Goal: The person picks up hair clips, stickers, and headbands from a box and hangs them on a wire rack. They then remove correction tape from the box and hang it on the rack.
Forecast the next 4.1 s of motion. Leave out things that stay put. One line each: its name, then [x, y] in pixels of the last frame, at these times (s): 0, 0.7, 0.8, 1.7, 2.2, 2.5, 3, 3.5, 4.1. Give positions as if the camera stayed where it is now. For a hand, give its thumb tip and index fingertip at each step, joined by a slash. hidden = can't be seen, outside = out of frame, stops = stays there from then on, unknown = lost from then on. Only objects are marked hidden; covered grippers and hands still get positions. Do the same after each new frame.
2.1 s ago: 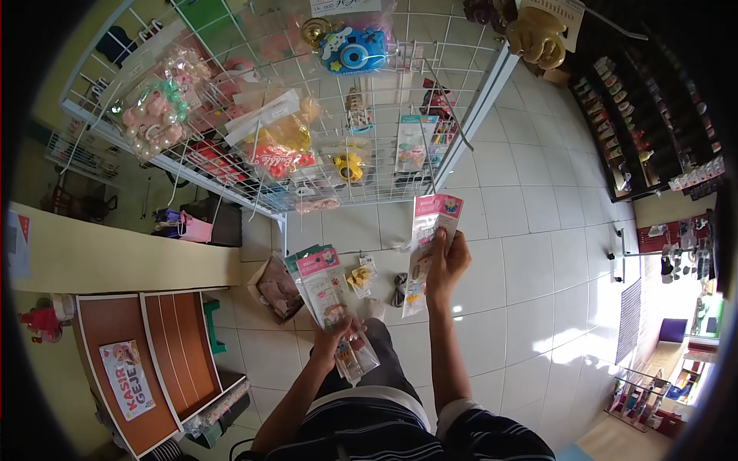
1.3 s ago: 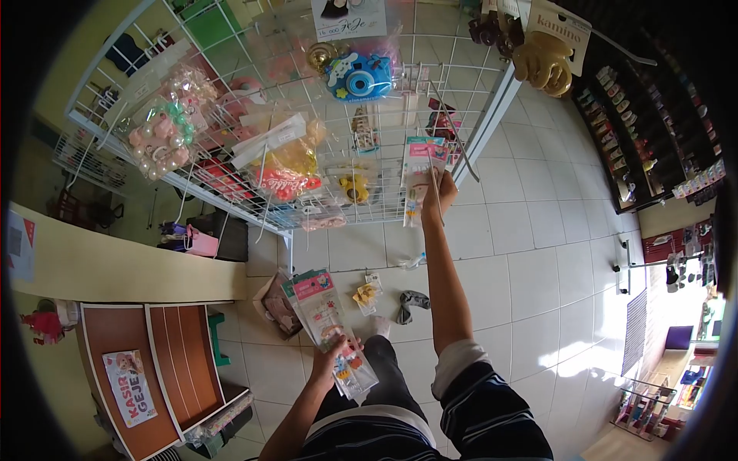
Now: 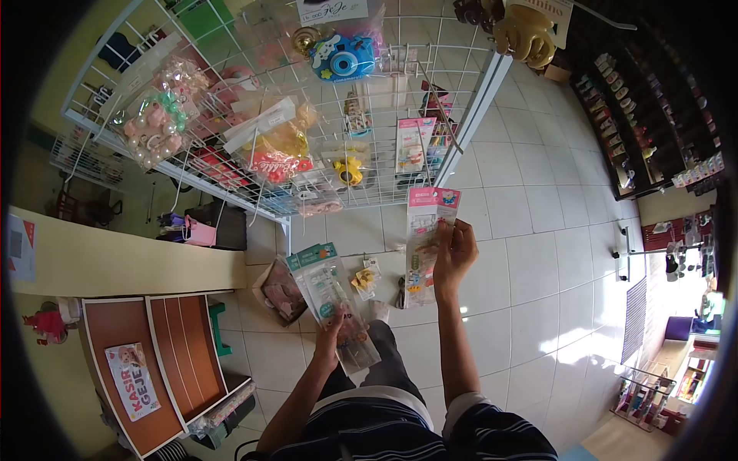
pink-topped sticker pack: [427, 244] [424, 235] [422, 208] [413, 146] [413, 146] [413, 146] [413, 146] hidden hidden
teal-topped sticker pack: [332, 304] [330, 303] [331, 303] [350, 298] [425, 263] [434, 257] [428, 249] [414, 163] [414, 149]
teal-topped sticker pack: hidden hidden hidden [320, 285] [339, 302] [335, 301] [333, 303] [329, 312] [413, 270]
left hand: [338, 312]/[345, 310] [338, 311]/[348, 309] [338, 309]/[347, 310] [360, 312]/[355, 301] [351, 314]/[355, 314] [345, 316]/[349, 314] [345, 318]/[348, 315] [337, 323]/[342, 322] [409, 287]/[414, 287]
right hand: [443, 225]/[444, 224] [440, 213]/[441, 213] [437, 189]/[439, 190] [368, 274]/[365, 273] [435, 247]/[434, 258] [445, 245]/[445, 259] [438, 233]/[438, 247] [423, 150]/[423, 159] [431, 251]/[430, 244]

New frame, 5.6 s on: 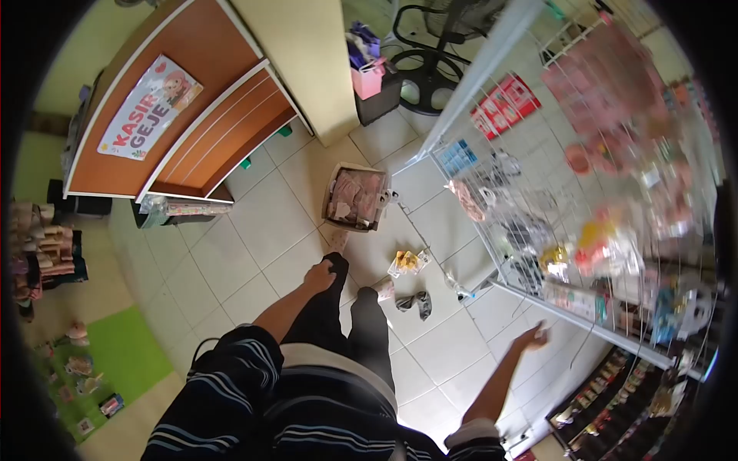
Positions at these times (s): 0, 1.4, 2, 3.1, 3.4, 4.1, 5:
small hair clip packet: hidden [340, 240] [366, 279] [329, 212] [337, 205] [337, 205] hidden
bagged pink fabric headband: [352, 197] [352, 197] [352, 197] [355, 193] [361, 197] [410, 225] [387, 250]
left hand: [334, 274]/[330, 265] [339, 238]/[348, 223] [365, 273]/[362, 270] [324, 211]/[320, 206] [346, 192]/[337, 167] [352, 220]/[358, 216] [389, 234]/[389, 229]
right hand: [542, 319]/[546, 329] [349, 242]/[343, 238] [384, 274]/[381, 272] [382, 201]/[386, 203] [380, 204]/[383, 202] [432, 236]/[434, 234] [415, 247]/[424, 248]

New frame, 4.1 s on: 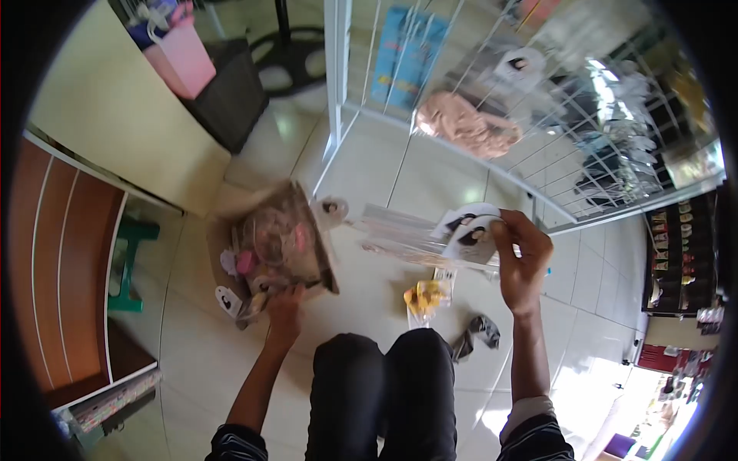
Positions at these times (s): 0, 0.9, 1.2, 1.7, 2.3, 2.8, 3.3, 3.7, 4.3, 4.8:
bagged pink fabric headband: [415, 240] [405, 331] [430, 283] [486, 134] [468, 131] [475, 124] stops
bagged thin pink headband: hidden [371, 287] [353, 245] [278, 253] [276, 243] [280, 198] [232, 136] [243, 250] [232, 256] [236, 251]
open cardboard box: [272, 254] [251, 258] stops
left hand: [296, 304]/[301, 290] [391, 305]/[381, 290] [356, 254]/[349, 241] [228, 241]/[231, 240] [231, 240]/[222, 231] [190, 165]/[180, 147] [112, 107]/[123, 95] [156, 254]/[145, 235] [157, 264]/[148, 246] [160, 254]/[153, 238]
right hand: [497, 224]/[495, 217] [496, 287]/[526, 270] [536, 215]/[542, 221] [564, 151]/[572, 158] [540, 81]/[546, 88] [573, 30]/outside unknown

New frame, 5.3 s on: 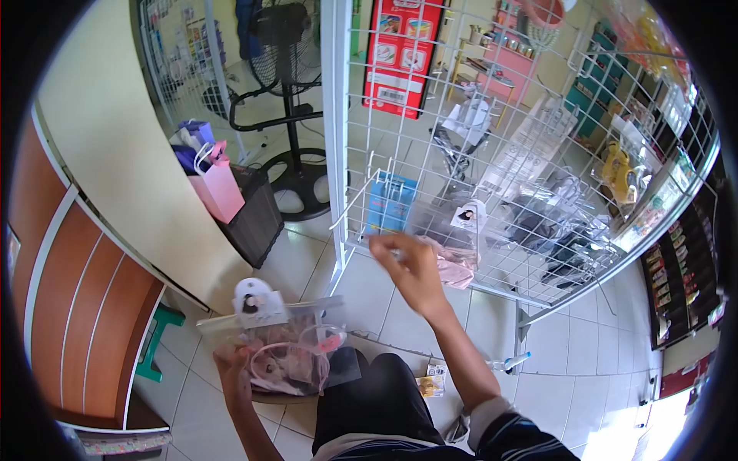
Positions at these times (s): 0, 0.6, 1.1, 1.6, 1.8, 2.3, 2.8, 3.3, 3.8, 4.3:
bagged thin pink headband: [285, 355] [322, 319] [320, 317] [367, 228] [374, 223] stops
bagged thin pink headband: [301, 344] [301, 344] [301, 344] [301, 344] [301, 344] [301, 344] [301, 344] [285, 336] [329, 310] [323, 304]
left hand: [242, 348]/[226, 333] [289, 290]/[291, 281] [288, 285]/[288, 274] [341, 210]/[338, 204] [354, 206]/[346, 202] [306, 275]/[286, 258] [313, 358]/[294, 335] [309, 347]/[301, 342] [354, 355]/[343, 337] [298, 239]/[295, 233]
right hand: [373, 255]/[373, 236] [346, 269]/[357, 265] [349, 253]/[359, 257] [389, 187]/[397, 189] [391, 185]/[399, 187] [399, 256]/[403, 243] [415, 355]/[415, 347] [382, 364]/[382, 355] [341, 340]/[345, 326] [343, 251]/[345, 261]

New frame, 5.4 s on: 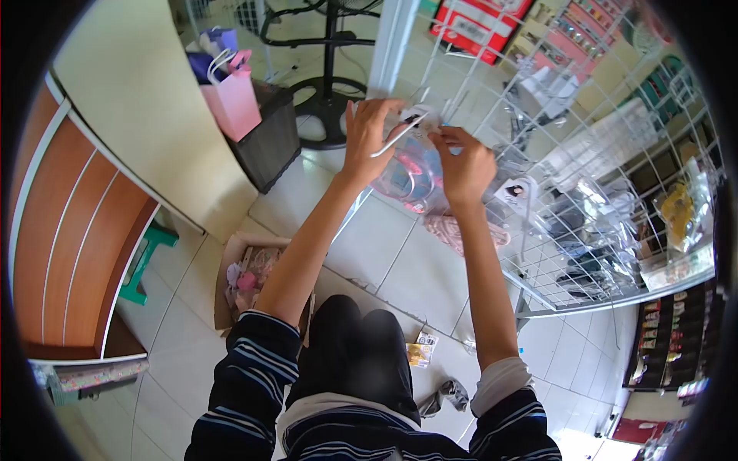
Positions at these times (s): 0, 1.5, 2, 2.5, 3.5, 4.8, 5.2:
yellow correction tape pack: hidden hidden [492, 332] [529, 335] [494, 396] hidden hidden
left hand: [403, 128]/[404, 107] [291, 300]/[273, 279] [469, 321]/[474, 306] [505, 314]/[511, 283] [462, 383]/[471, 367] unknown
right hand: [435, 137]/[447, 132] [378, 322]/[379, 317] [464, 343]/[490, 311] [502, 333]/[531, 304] [482, 388]/[503, 364] unknown

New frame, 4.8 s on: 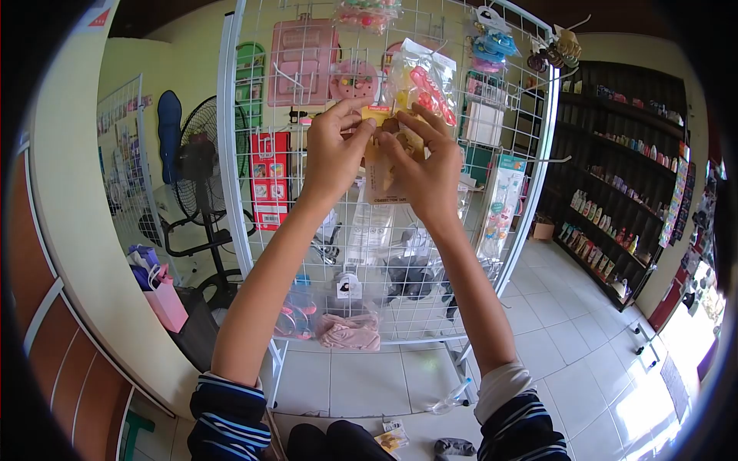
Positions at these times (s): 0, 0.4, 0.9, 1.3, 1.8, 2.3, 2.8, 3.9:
yellow correction tape pack: [386, 152] [380, 160] [380, 163] [371, 172] stops
yellow correction tape pack: [391, 440] [391, 440] [391, 440] [391, 440] [391, 440] [388, 439] [378, 413] [396, 152]
left hand: [371, 122]/[372, 104] [369, 142]/[366, 126] [366, 153]/[366, 137] [319, 265]/[299, 236] [255, 459]/[242, 450] [258, 454]/[247, 444] [369, 422]/[363, 407] [382, 106]/[375, 96]
right hand: [385, 139]/[402, 116] [376, 156]/[392, 137] [374, 163]/[389, 147] [390, 262]/[409, 244] [407, 455]/[412, 445] [383, 440]/[404, 425] [392, 417]/[392, 420] [403, 146]/[406, 120]

